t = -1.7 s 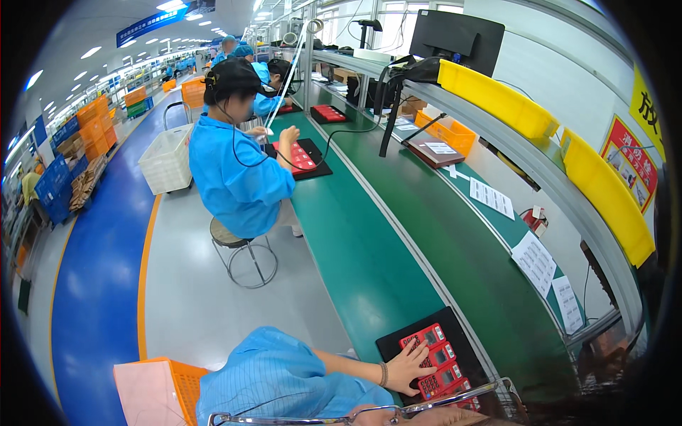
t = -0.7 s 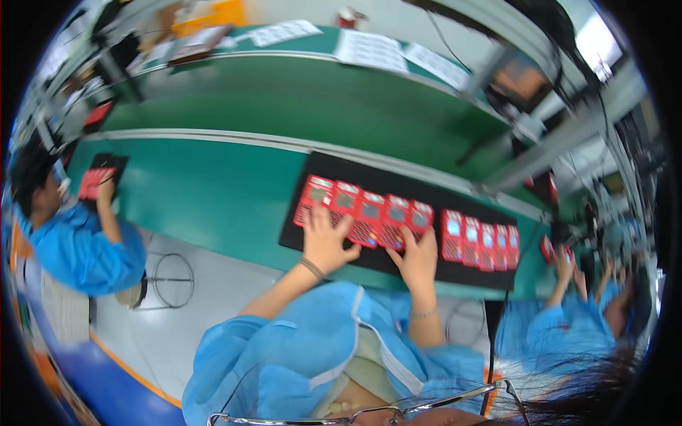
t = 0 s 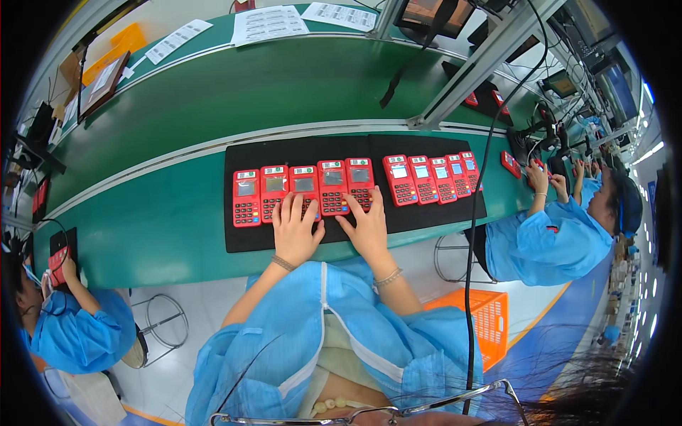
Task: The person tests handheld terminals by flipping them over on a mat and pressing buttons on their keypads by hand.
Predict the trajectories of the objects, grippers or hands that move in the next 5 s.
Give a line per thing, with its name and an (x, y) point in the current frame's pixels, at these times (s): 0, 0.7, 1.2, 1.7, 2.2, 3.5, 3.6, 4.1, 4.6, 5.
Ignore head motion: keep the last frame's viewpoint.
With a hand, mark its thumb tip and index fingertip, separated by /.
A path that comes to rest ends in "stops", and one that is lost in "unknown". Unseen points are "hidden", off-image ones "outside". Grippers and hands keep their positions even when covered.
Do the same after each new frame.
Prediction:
left hand: (319, 223)/(313, 202) (320, 223)/(311, 201) (321, 223)/(313, 201) (323, 223)/(315, 201) (324, 223)/(316, 200) (302, 232)/(286, 202) (303, 233)/(287, 202) (301, 235)/(287, 202) (299, 237)/(286, 204) (303, 236)/(294, 204)
right hand: (338, 218)/(347, 195) (343, 221)/(345, 198) (344, 222)/(346, 196) (344, 222)/(347, 196) (345, 221)/(348, 194) (326, 231)/(318, 205) (325, 229)/(318, 205) unknown

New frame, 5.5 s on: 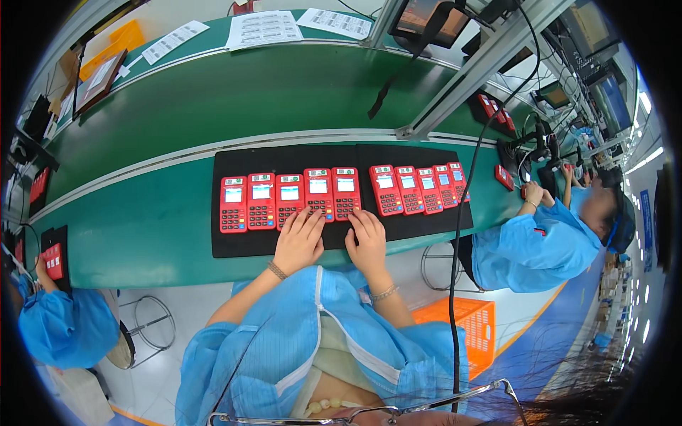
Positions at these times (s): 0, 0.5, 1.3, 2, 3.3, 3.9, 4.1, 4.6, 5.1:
black mat with five red terminals: (289, 200) (289, 200) (289, 200) (289, 200) (289, 200) (289, 200) (289, 200) (284, 142) (294, 91)
left hand: (316, 239)/(322, 218) (319, 234)/(322, 218) (257, 245)/(257, 222) (262, 240)/(267, 225) (229, 241)/(234, 231) (235, 242)/(236, 227) (262, 261)/(259, 232) (259, 189)/(254, 159) (269, 128)/(263, 105)
right hand: (351, 232)/(351, 216) (353, 223)/(353, 215) (301, 242)/(294, 224) (302, 238)/(297, 225) (307, 243)/(297, 225) (307, 243)/(298, 224) (311, 246)/(305, 227) (341, 234)/(344, 218) (340, 229)/(344, 218)

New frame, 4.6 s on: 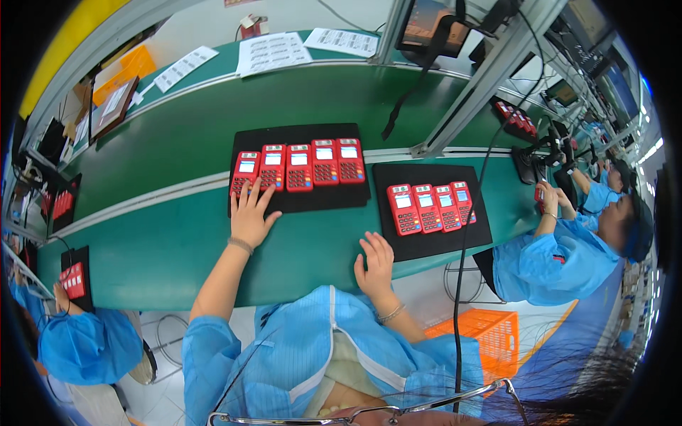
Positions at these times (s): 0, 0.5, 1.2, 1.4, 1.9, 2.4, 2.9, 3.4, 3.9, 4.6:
black mat with five red terminals: (299, 168) (305, 116) (310, 116) (310, 116) (317, 117) (321, 114) (334, 110) (348, 113) stops
left hand: (278, 214)/(272, 185) (285, 153)/(278, 130) (275, 219)/(263, 195) (274, 218)/(261, 195) (284, 168)/(259, 147) (281, 153)/(260, 137) (285, 146)/(268, 124) (282, 216)/(275, 193) unknown
right hand: (360, 256)/(363, 240) (359, 251)/(362, 240) (351, 251)/(355, 236) (351, 251)/(354, 235) (353, 251)/(356, 237) (352, 252)/(355, 240) (349, 251)/(354, 235) (347, 246)/(352, 231) (350, 245)/(357, 228) (356, 235)/(375, 218)

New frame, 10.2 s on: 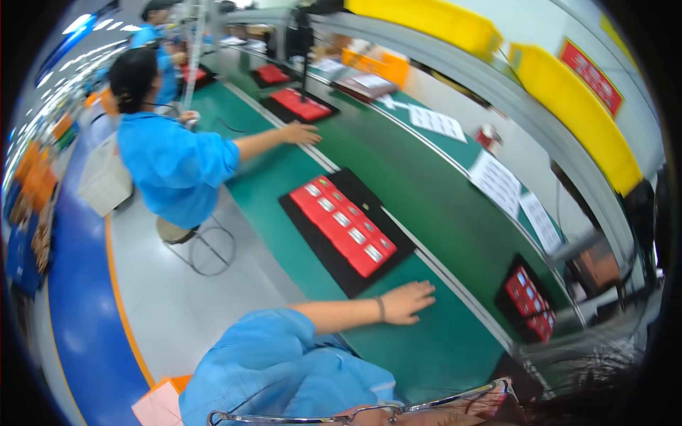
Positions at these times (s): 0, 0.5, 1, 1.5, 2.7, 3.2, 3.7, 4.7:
black foam mat: (346, 229) (347, 232) (401, 287) (416, 313) (430, 331) stops
red handheld terminal: (309, 193) (315, 193) (367, 248) (385, 286) (399, 293) stops
red handheld terminal: (324, 208) (325, 210) (381, 266) (404, 300) (396, 311) (389, 303) (389, 300) (412, 313)
red handheld terminal: (340, 223) (340, 225) (396, 283) (420, 317) (433, 336) (433, 336) (433, 336) (434, 327)
red handheld terminal: (356, 237) (355, 241) (411, 301) (437, 334) (448, 351) stops
red handheld terminal: (373, 255) (372, 259) (427, 318) (453, 344) (453, 355) (448, 352) (452, 338) (475, 377)
left hand: (414, 320)/(433, 299) (318, 186)/(320, 181) (372, 251)/(373, 238) (379, 278)/(380, 255) (366, 286)/(376, 278) (372, 320)/(397, 296) (367, 302)/(378, 285) (407, 340)/(422, 325)
right hand: (452, 363)/(474, 360) (458, 379)/(484, 379) (413, 347)/(440, 335) (420, 352)/(448, 347) (428, 369)/(452, 358) (423, 365)/(451, 358) (430, 361)/(454, 353) (464, 383)/(487, 381)

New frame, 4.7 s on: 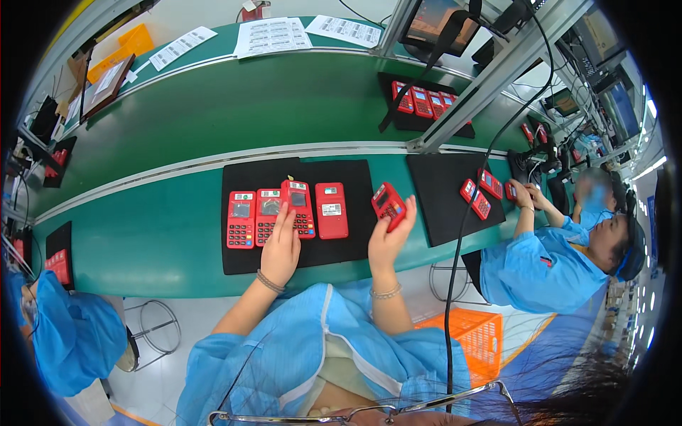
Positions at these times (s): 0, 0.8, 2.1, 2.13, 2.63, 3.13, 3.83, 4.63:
red handheld terminal: (389, 206) (358, 207) stops
left hand: (296, 236)/(293, 212) (302, 247)/(299, 225) (295, 251)/(278, 219) stops
right hand: (385, 218)/(405, 199) (320, 240)/(324, 214) (328, 247)/(343, 213) (328, 249)/(342, 215) (333, 249)/(342, 220) (337, 250)/(340, 222) stops

